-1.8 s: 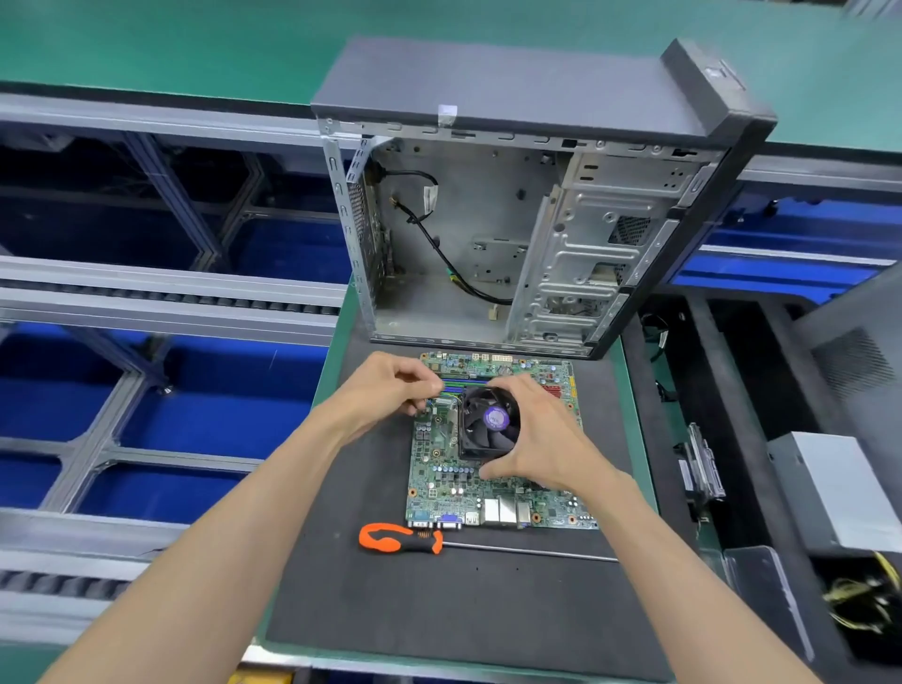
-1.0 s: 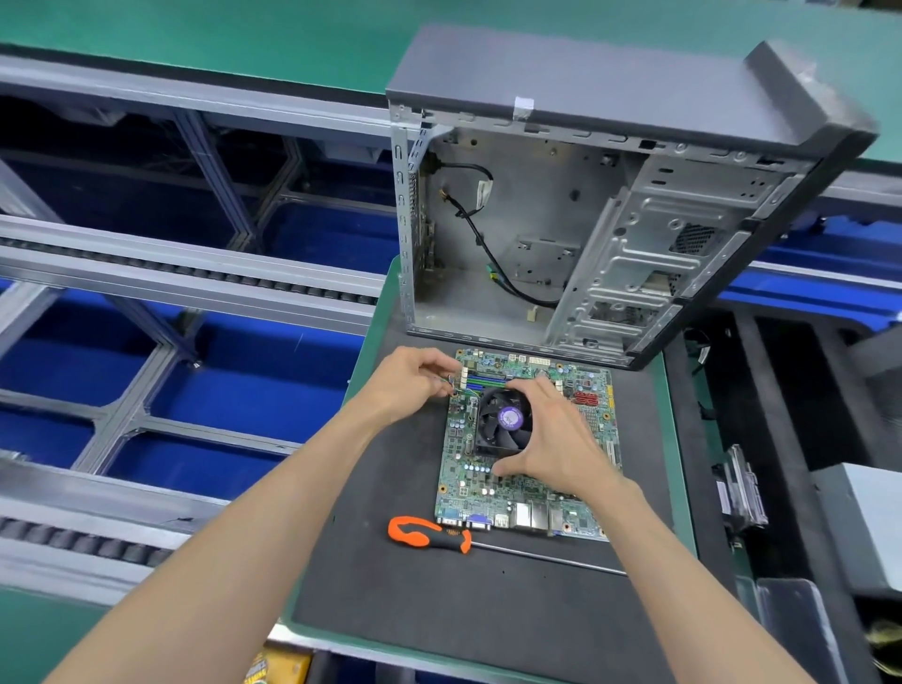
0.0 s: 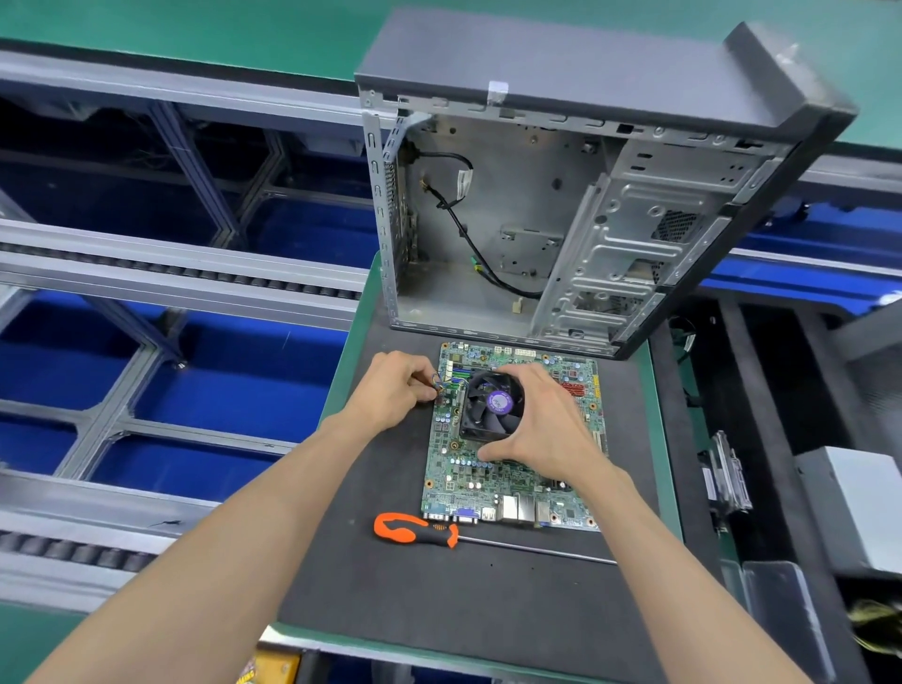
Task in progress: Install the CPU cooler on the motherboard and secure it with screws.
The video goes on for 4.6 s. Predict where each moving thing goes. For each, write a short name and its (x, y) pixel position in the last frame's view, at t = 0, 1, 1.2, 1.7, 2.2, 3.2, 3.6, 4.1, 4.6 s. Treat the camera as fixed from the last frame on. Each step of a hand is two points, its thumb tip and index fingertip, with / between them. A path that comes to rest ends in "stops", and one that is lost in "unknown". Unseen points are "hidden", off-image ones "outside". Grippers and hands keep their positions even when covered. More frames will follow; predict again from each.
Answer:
left hand: (428, 396)/(429, 393) (427, 397)/(427, 380) (430, 395)/(427, 377) (429, 397)/(433, 385) (429, 404)/(440, 386) (428, 411)/(454, 385) (421, 407)/(463, 386) (523, 461)/(530, 379) (515, 455)/(529, 387)
right hand: (474, 453)/(495, 369) (473, 454)/(497, 368) (472, 451)/(498, 366) (475, 452)/(500, 371) (487, 460)/(505, 382) (491, 457)/(502, 381) (489, 460)/(504, 381) (560, 447)/(546, 415) (552, 435)/(542, 434)

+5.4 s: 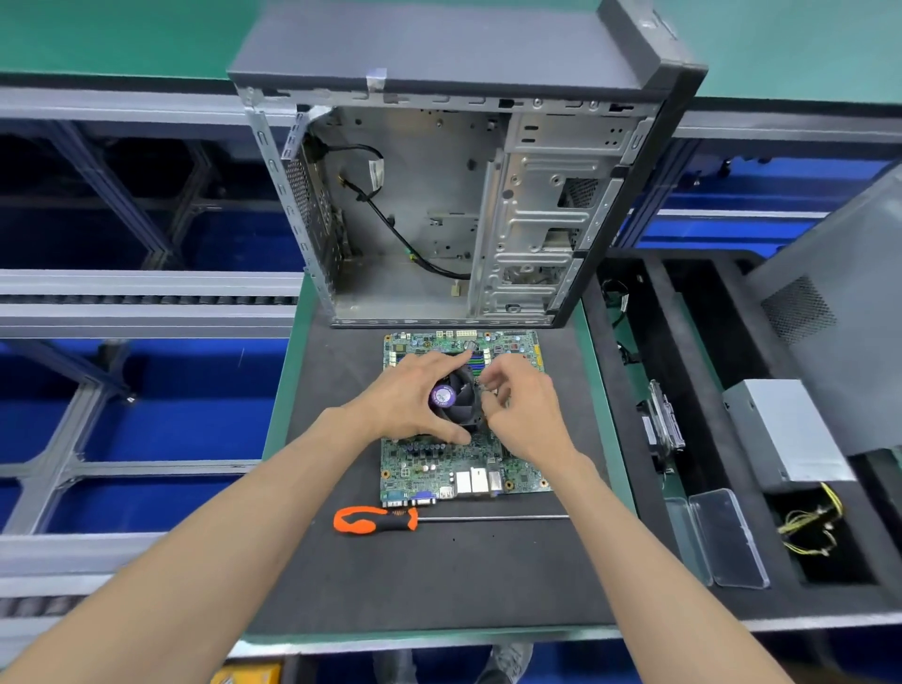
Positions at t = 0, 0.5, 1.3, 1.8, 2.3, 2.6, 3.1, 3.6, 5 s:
long screwdriver with orange and black handle: (413, 519) (415, 520) (431, 419) (510, 252) (520, 231) (528, 227) (526, 221) (535, 216) (532, 226)
left hand: (469, 438)/(468, 349) (432, 396)/(450, 357) (403, 385)/(410, 390) (456, 377)/(471, 359) (461, 374)/(477, 371) (458, 372)/(478, 372) (460, 372)/(480, 384) stops
right hand: (490, 394)/(484, 382) (381, 515)/(386, 498) (390, 426)/(402, 408) (502, 203)/(527, 145) (516, 183)/(555, 102) (530, 175)/(570, 96) (528, 168)/(572, 83) (522, 175)/(547, 77) (546, 179)/(537, 151)

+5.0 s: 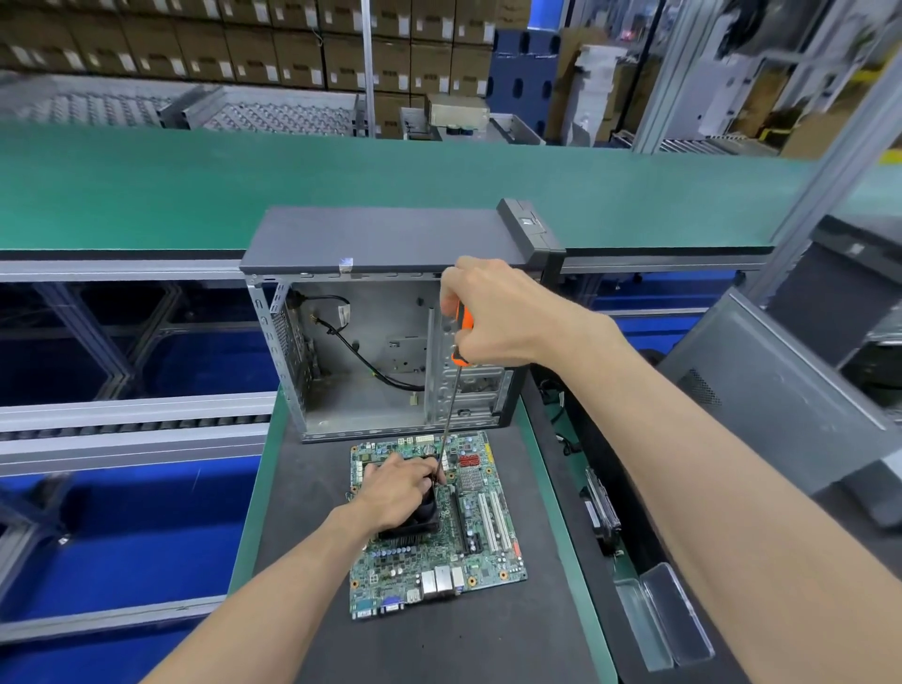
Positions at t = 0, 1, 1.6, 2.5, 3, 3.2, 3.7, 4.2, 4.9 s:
long screwdriver with orange and black handle: (459, 360) (458, 362) (459, 362) (455, 361) (462, 363) (457, 363) (412, 371) (375, 409) (372, 409)
left hand: (423, 476)/(441, 485) (425, 476)/(440, 488) (424, 476)/(439, 488) (425, 476)/(438, 489) (424, 475)/(439, 488) (425, 475)/(441, 486) (352, 521)/(355, 512) (374, 538)/(372, 537) (370, 534)/(372, 528)
right hand: (463, 332)/(456, 314) (438, 314)/(466, 305) (450, 318)/(456, 303) (461, 330)/(442, 306) (445, 313)/(465, 301) (464, 330)/(446, 305) (416, 333)/(408, 311) (376, 374)/(369, 351) (374, 373)/(365, 348)

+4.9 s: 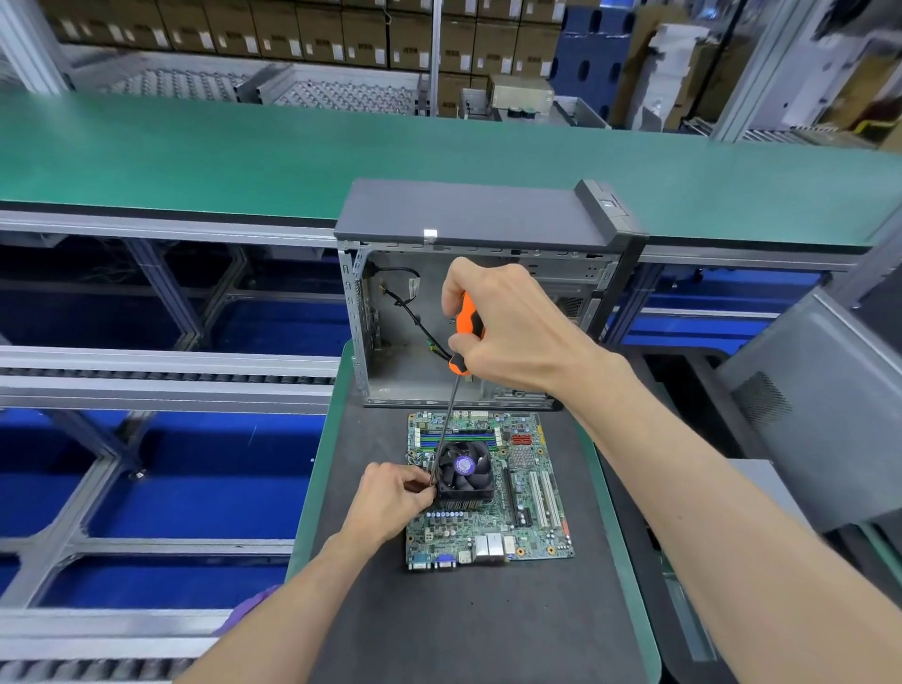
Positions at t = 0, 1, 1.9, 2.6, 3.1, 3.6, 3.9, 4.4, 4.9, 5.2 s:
long screwdriver with orange and black handle: (459, 368) (458, 369) (446, 375) (454, 377) (442, 380) (435, 384) (434, 380) (443, 377) (437, 374) (444, 378)
right hand: (463, 335)/(458, 310) (466, 338)/(454, 315) (443, 348)/(429, 328) (442, 344)/(447, 319) (440, 351)/(421, 328) (404, 323)/(429, 310) (426, 346)/(419, 323) (406, 320)/(438, 305) (421, 351)/(416, 318) (412, 333)/(431, 305)

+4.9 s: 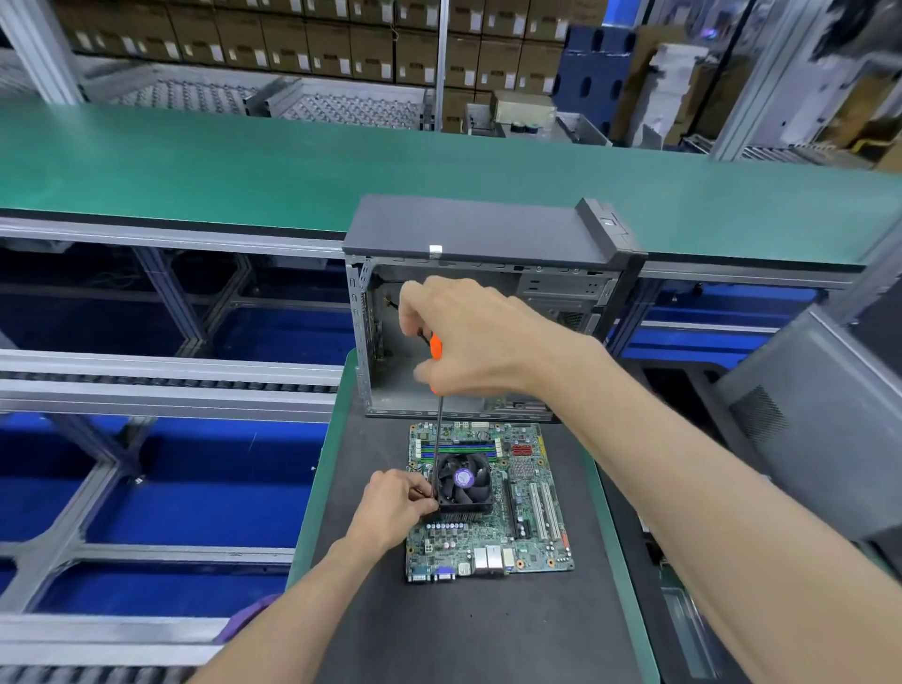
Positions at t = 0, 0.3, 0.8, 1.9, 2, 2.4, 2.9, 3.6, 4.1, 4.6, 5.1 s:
long screwdriver with orange and black handle: (441, 386) (448, 391) (451, 392) (445, 388) (446, 385) (457, 377) (467, 361) (466, 355) (455, 358) (444, 352) (441, 352)
left hand: (436, 505)/(431, 506) (435, 506)/(430, 506) (434, 507)/(433, 505) (432, 510)/(430, 505) (432, 509)/(429, 505) (432, 501)/(431, 503) (430, 470)/(431, 460) (434, 470)/(432, 469) (434, 468)/(429, 464) (430, 477)/(427, 461) (423, 481)/(419, 475)
right hand: (426, 364)/(422, 332) (417, 347)/(436, 320) (453, 362)/(435, 331) (438, 355)/(431, 325) (419, 336)/(448, 312) (459, 342)/(451, 322) (468, 330)/(467, 310) (468, 324)/(466, 303) (468, 327)/(449, 323) (430, 308)/(455, 302) (424, 312)/(438, 291)

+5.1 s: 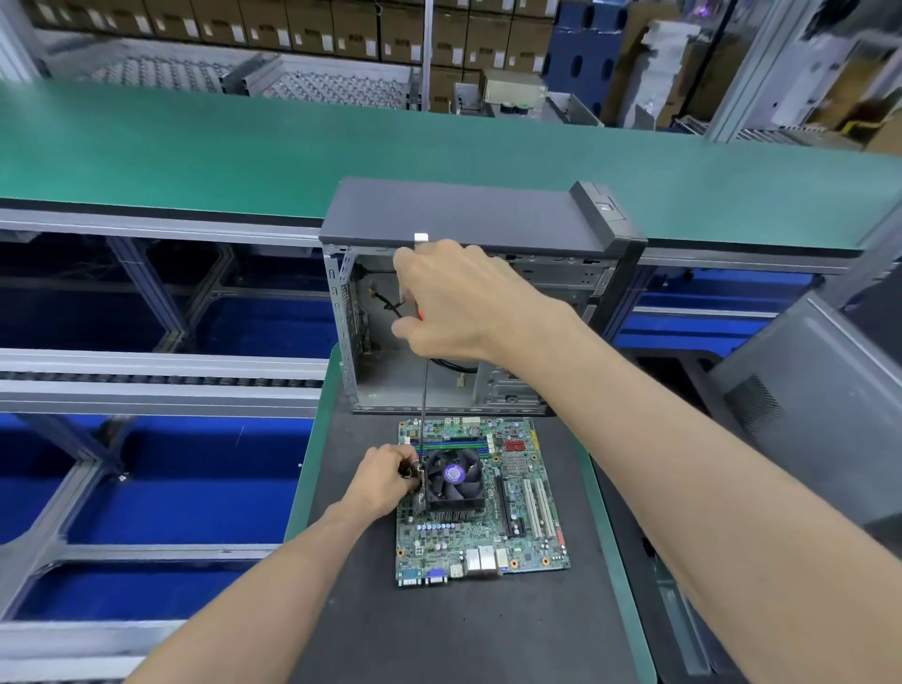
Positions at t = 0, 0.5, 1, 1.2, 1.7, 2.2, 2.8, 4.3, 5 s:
right hand: (408, 308)/(423, 285) (416, 322)/(399, 294) (415, 309)/(406, 293) (416, 298)/(432, 277) (413, 311)/(400, 287) (395, 282)/(427, 272) (436, 312)/(431, 295) (402, 289)/(421, 279) (411, 288)/(420, 285)

